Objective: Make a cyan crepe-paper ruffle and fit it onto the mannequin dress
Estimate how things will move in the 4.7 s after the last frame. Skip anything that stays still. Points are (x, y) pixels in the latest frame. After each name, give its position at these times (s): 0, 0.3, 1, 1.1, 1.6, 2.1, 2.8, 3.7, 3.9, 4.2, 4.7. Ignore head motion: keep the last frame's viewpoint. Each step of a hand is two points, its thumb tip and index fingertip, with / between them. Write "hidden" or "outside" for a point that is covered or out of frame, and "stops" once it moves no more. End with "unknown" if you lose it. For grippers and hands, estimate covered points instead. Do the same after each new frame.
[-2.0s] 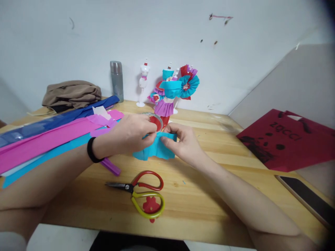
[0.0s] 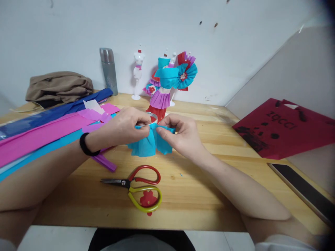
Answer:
left hand: (144, 127)/(137, 132) (146, 127)/(139, 133) (146, 129)/(143, 136) (146, 130)/(144, 137) (147, 128)/(144, 135) (145, 127)/(144, 133) (144, 125)/(141, 131) (144, 126)/(142, 133) stops
right hand: (156, 128)/(160, 131) (156, 129)/(158, 132) (156, 127)/(164, 129) (155, 128)/(164, 129) (160, 126)/(168, 128) (159, 127)/(166, 126) (157, 128)/(173, 130) (155, 129)/(158, 131) (156, 126)/(160, 129) (157, 125)/(162, 129) (156, 125)/(164, 129)

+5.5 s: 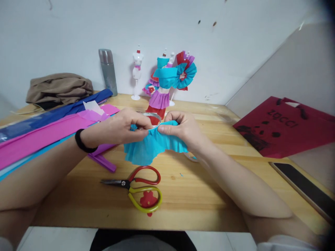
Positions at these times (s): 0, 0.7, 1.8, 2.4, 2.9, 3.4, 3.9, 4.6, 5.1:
cyan crepe-paper ruffle: (153, 143) (152, 138) (153, 137) (152, 140) (151, 140) (151, 151) (147, 151) (157, 137) (159, 159)
left hand: (148, 132)/(147, 139) (146, 127)/(146, 134) (145, 128)/(144, 134) (147, 131)/(146, 138) (145, 130)/(144, 136) (146, 139)/(144, 146) (150, 137)/(148, 143) unknown
right hand: (154, 128)/(167, 128) (156, 126)/(163, 128) (158, 125)/(163, 126) (156, 127)/(165, 127) (159, 125)/(165, 122) (152, 136)/(158, 141) (151, 135)/(157, 143) (175, 127)/(173, 133) (166, 139)/(162, 142)

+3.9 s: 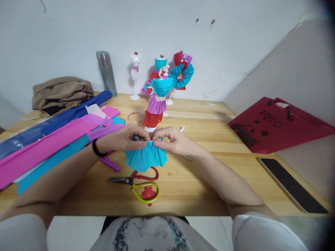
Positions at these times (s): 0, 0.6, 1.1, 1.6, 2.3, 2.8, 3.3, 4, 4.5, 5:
cyan crepe-paper ruffle: (147, 156) (154, 145) (157, 163) (148, 143) (136, 112) (118, 96) (124, 103) (131, 103) (136, 104) (141, 107)
red and yellow handled scissors: (132, 182) (132, 182) (132, 182) (132, 182) (132, 182) (132, 182) (132, 182) (132, 182) (132, 182) (178, 147)
mannequin in cyan, purple and red dress: (158, 103) (158, 103) (158, 103) (158, 103) (158, 103) (158, 104) (155, 101) (155, 95) stops
right hand: (150, 144)/(155, 149) (170, 137)/(168, 141) (163, 146)/(160, 146) (158, 137)/(154, 134) (148, 169)/(153, 171) (152, 131)/(152, 130) (143, 122)/(144, 120) (146, 174)/(142, 172) (147, 185)/(130, 179) (175, 171)/(163, 152)

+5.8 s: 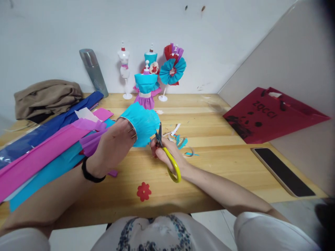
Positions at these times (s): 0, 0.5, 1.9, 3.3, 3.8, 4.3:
left hand: (129, 120)/(127, 127) (131, 120)/(127, 129) (131, 122)/(130, 128) (136, 122)/(137, 124) unknown
right hand: (152, 150)/(153, 150) (152, 148)/(154, 151) (153, 148)/(155, 152) (153, 147)/(157, 156) (155, 150)/(152, 154) (157, 149)/(151, 153)

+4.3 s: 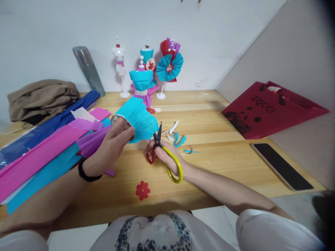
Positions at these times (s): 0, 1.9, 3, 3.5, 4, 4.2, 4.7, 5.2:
right hand: (154, 148)/(149, 152) (157, 144)/(156, 157) (155, 145)/(155, 157) (155, 150)/(153, 155) (154, 148)/(150, 153) stops

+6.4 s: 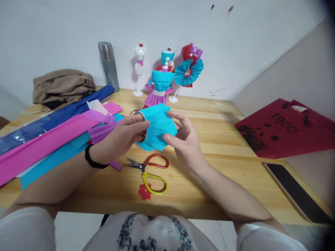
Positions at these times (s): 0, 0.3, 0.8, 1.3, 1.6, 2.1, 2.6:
right hand: (161, 134)/(167, 116) (161, 135)/(165, 127) (161, 137)/(163, 128) (164, 135)/(164, 133) (163, 135)/(161, 135) stops

